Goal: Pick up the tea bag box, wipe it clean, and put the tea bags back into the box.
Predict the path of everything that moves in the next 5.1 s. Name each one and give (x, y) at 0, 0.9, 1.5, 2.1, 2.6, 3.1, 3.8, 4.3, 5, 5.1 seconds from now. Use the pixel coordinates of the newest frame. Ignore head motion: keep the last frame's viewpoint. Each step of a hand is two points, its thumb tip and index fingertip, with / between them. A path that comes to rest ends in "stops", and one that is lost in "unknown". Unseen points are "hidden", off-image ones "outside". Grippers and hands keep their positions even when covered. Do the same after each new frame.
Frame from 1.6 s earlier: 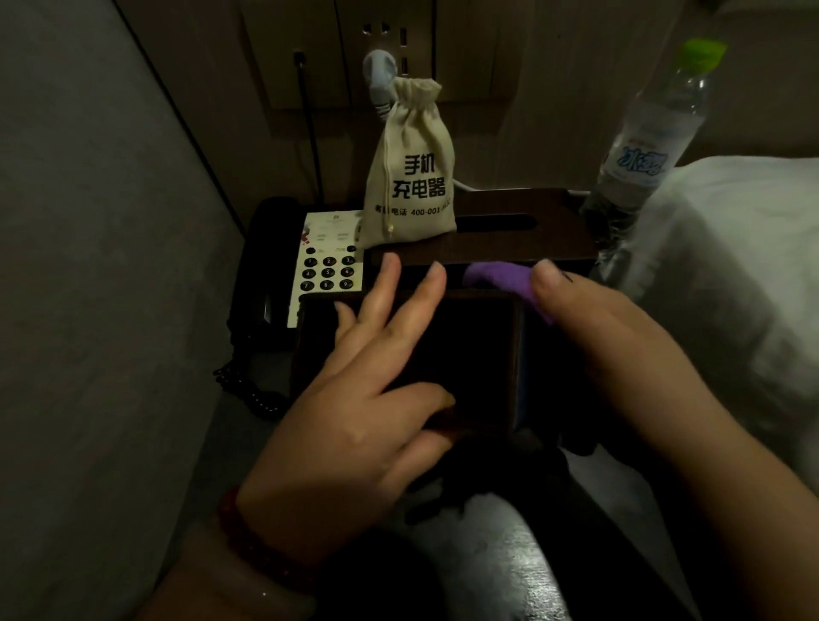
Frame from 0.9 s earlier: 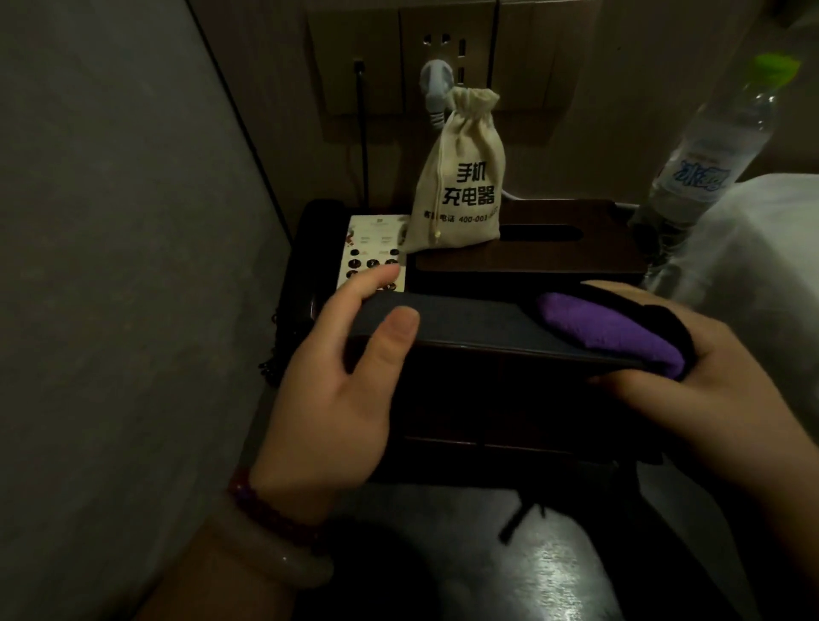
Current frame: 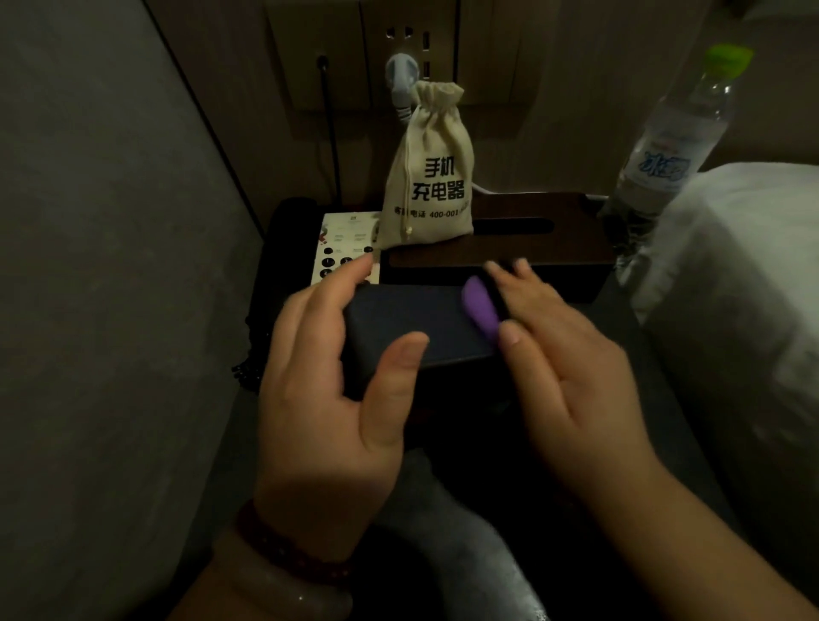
dark leather tea bag box: (435, 352) (481, 327) (464, 363) (480, 349) (408, 388) (433, 362) (439, 350) (424, 376) (459, 460) (459, 461)
purple and black cloth: (484, 310) (572, 274) (527, 303) (611, 276) (405, 338) (457, 330) (506, 306) (493, 348) (510, 394) (519, 380)
left hand: (410, 316)/(372, 252) (502, 406)/(448, 268) (487, 406)/(439, 296) (456, 395)/(378, 242) (467, 407)/(403, 227) (480, 409)/(401, 240) (474, 390)/(429, 288) (376, 328)/(393, 334) (442, 514)/(441, 365) (447, 512)/(441, 370)
right hand: (494, 323)/(491, 256) (588, 252)/(561, 230) (512, 307)/(479, 281) (570, 355)/(555, 248) (424, 354)/(402, 278) (476, 336)/(451, 272) (527, 310)/(513, 255) (491, 389)/(471, 292) (475, 421)/(488, 397) (481, 410)/(502, 389)

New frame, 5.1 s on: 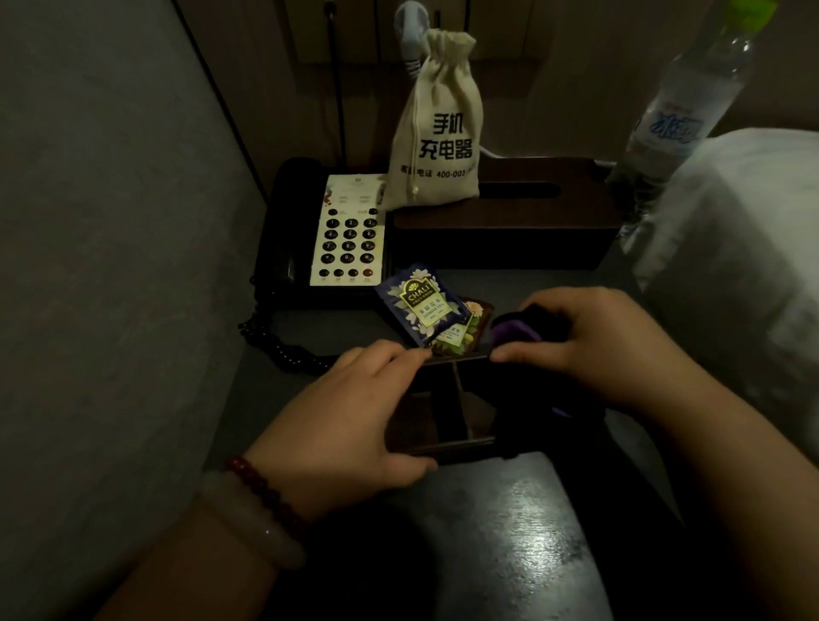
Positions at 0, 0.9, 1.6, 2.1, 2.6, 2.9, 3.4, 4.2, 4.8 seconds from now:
dark leather tea bag box: (461, 410) (559, 364) stops
purple and black cloth: (522, 333) (508, 329) (539, 334) (566, 260) (479, 243) (465, 286) (446, 261) (438, 271) (518, 247)
blue floral tea bag: (422, 305) (423, 302) (399, 295) (436, 271) (432, 244) (436, 229) (445, 197) (446, 204) (449, 253)
left hand: (448, 455)/(446, 324) (378, 311)/(407, 279) (370, 297)/(380, 290) (413, 252)/(412, 238) (457, 253)/(478, 222) (468, 206)/(506, 200) (440, 216)/(481, 203) (416, 218)/(461, 204) (398, 207)/(464, 179)
right hand: (484, 361)/(505, 343) (482, 354)/(479, 318) (537, 356)/(505, 328) (542, 256)/(547, 226) (476, 268)/(477, 201) (466, 284)/(467, 202) (454, 284)/(462, 203) (450, 298)/(458, 216) (529, 218)/(527, 166)

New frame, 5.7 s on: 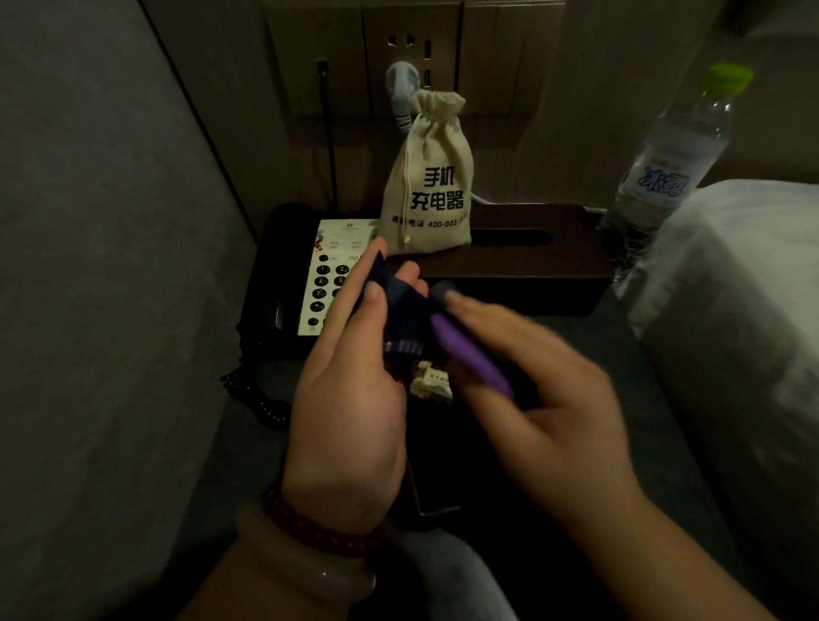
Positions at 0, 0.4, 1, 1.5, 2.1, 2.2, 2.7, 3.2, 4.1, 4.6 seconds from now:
purple and black cloth: (471, 352) (441, 336) (488, 366) (459, 370) (698, 290) (699, 295) (681, 305) (655, 311) (645, 313) (655, 301)
blue floral tea bag: (402, 314) (389, 313) (369, 312) (409, 322) (528, 345) (561, 372) (562, 389) (546, 406) stops
brown and green tea bag: (433, 379) (433, 379) (433, 379) hidden hidden hidden hidden hidden (456, 366) (441, 319)
right hand: (464, 372)/(451, 291) (430, 345)/(433, 243) (498, 339)/(472, 305) (414, 387)/(413, 305) (650, 243)/(659, 245) (666, 251)/(672, 253) (651, 273)/(659, 279) (622, 281)/(629, 289) (610, 285)/(619, 295) (628, 268)/(629, 272)

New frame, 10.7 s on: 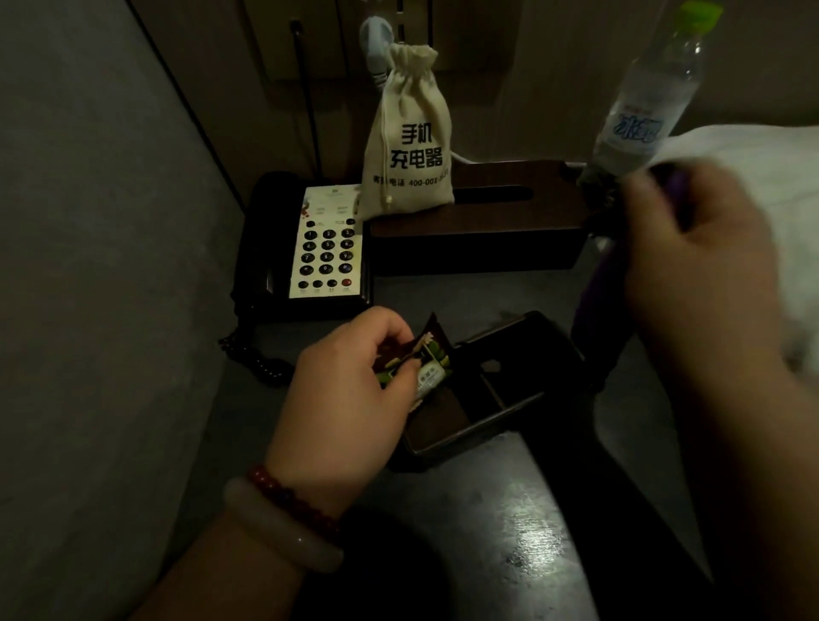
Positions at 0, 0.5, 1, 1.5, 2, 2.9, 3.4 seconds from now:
dark leather tea bag box: (484, 388) (486, 386) (492, 319) (398, 343) (365, 333) (356, 339) (351, 336)
purple and black cloth: hidden (604, 372) (575, 293) (473, 305) (458, 306) (403, 324) (425, 272)
blue floral tea bag: (514, 362) (514, 362) (514, 362) (514, 362) (514, 362) (446, 316) (411, 293)
brown and green tea bag: hidden (428, 384) (433, 307) (433, 307) (433, 307) (305, 322) (312, 320)

